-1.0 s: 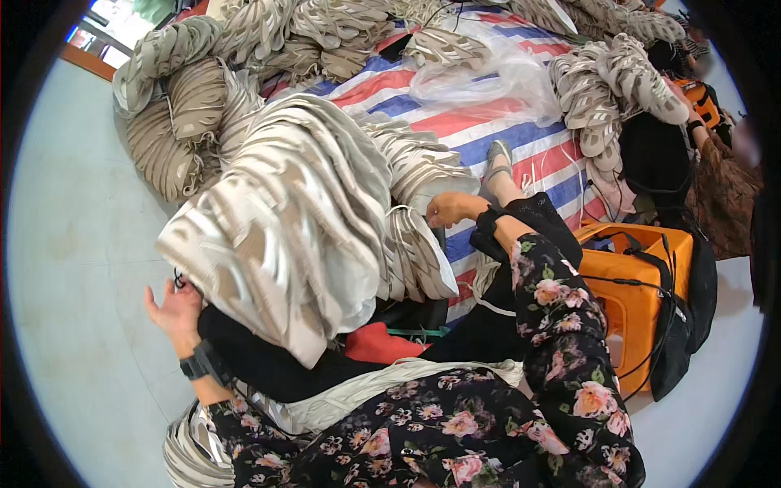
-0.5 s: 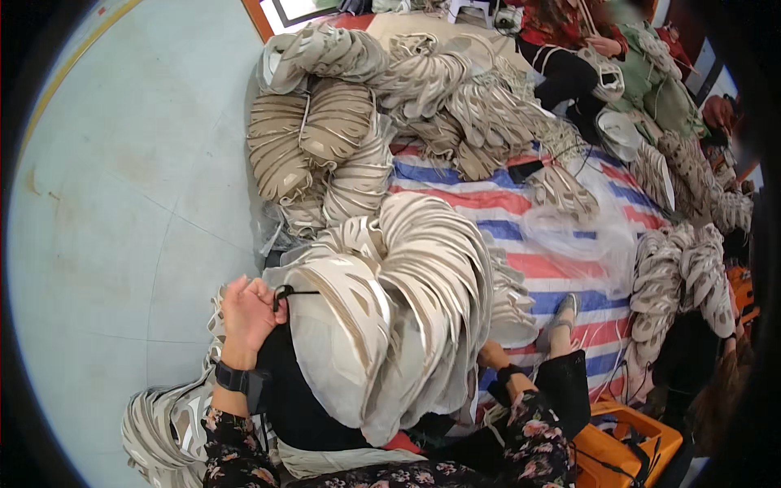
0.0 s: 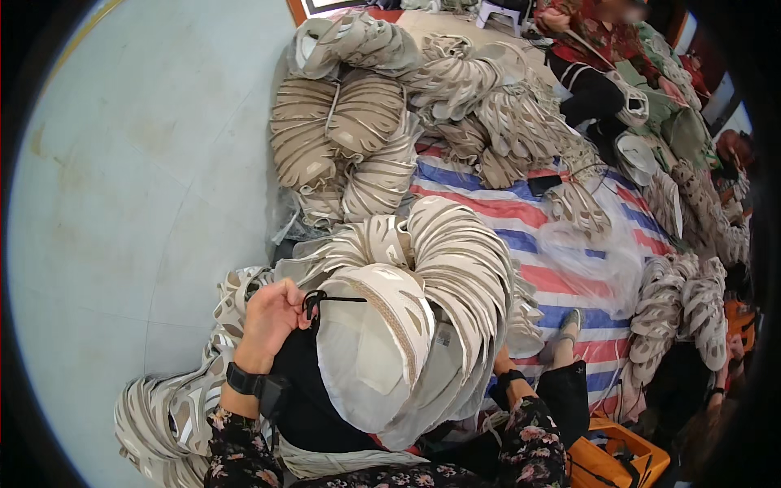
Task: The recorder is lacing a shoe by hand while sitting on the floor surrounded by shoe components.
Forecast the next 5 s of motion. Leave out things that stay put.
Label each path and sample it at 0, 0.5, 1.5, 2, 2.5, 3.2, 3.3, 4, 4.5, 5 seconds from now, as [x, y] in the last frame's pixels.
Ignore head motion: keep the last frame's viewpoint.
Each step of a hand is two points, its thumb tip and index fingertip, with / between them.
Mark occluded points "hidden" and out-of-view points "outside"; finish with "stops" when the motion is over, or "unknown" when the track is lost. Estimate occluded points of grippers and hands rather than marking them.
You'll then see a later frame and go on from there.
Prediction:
bundle of beige shoe uppers tied with black cord: [409, 299] [417, 304] [411, 306] [370, 317] [370, 308] [389, 322] [402, 288] [508, 305] [502, 336] [492, 317]
left hand: [276, 278]/[287, 303] [255, 267]/[265, 289] [268, 274]/[277, 297] [387, 312]/[383, 322] [410, 303]/[395, 315] [478, 449]/[472, 420] [485, 470]/[482, 443] [453, 471]/[445, 443] [433, 428]/[411, 412] [415, 396]/[397, 391]
right hand: [473, 349]/[475, 335] [458, 335]/[463, 330] [462, 342]/[464, 337] [533, 313]/[520, 311] [529, 343]/[513, 329] unknown

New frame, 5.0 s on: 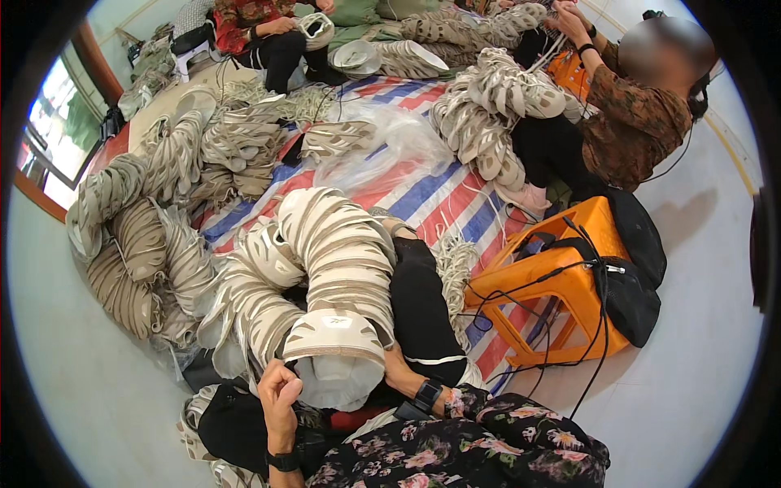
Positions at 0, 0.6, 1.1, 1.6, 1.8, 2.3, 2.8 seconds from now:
bundle of beige shoe uppers tied with black cord: [311, 281] [308, 273] [337, 192] [429, 176] [413, 189] [408, 190] [408, 194]
left hand: [298, 383]/[291, 390] [301, 383]/[285, 370] [406, 319]/[354, 290] [482, 252]/[474, 232] [453, 293]/[452, 272] [329, 347]/[320, 330] [309, 361]/[298, 347]
right hand: [367, 339]/[369, 326] [369, 324]/[357, 320] [385, 260]/[360, 251] [495, 226]/[483, 218] [474, 255]/[466, 256] [396, 223]/[398, 210] [449, 175]/[453, 175]

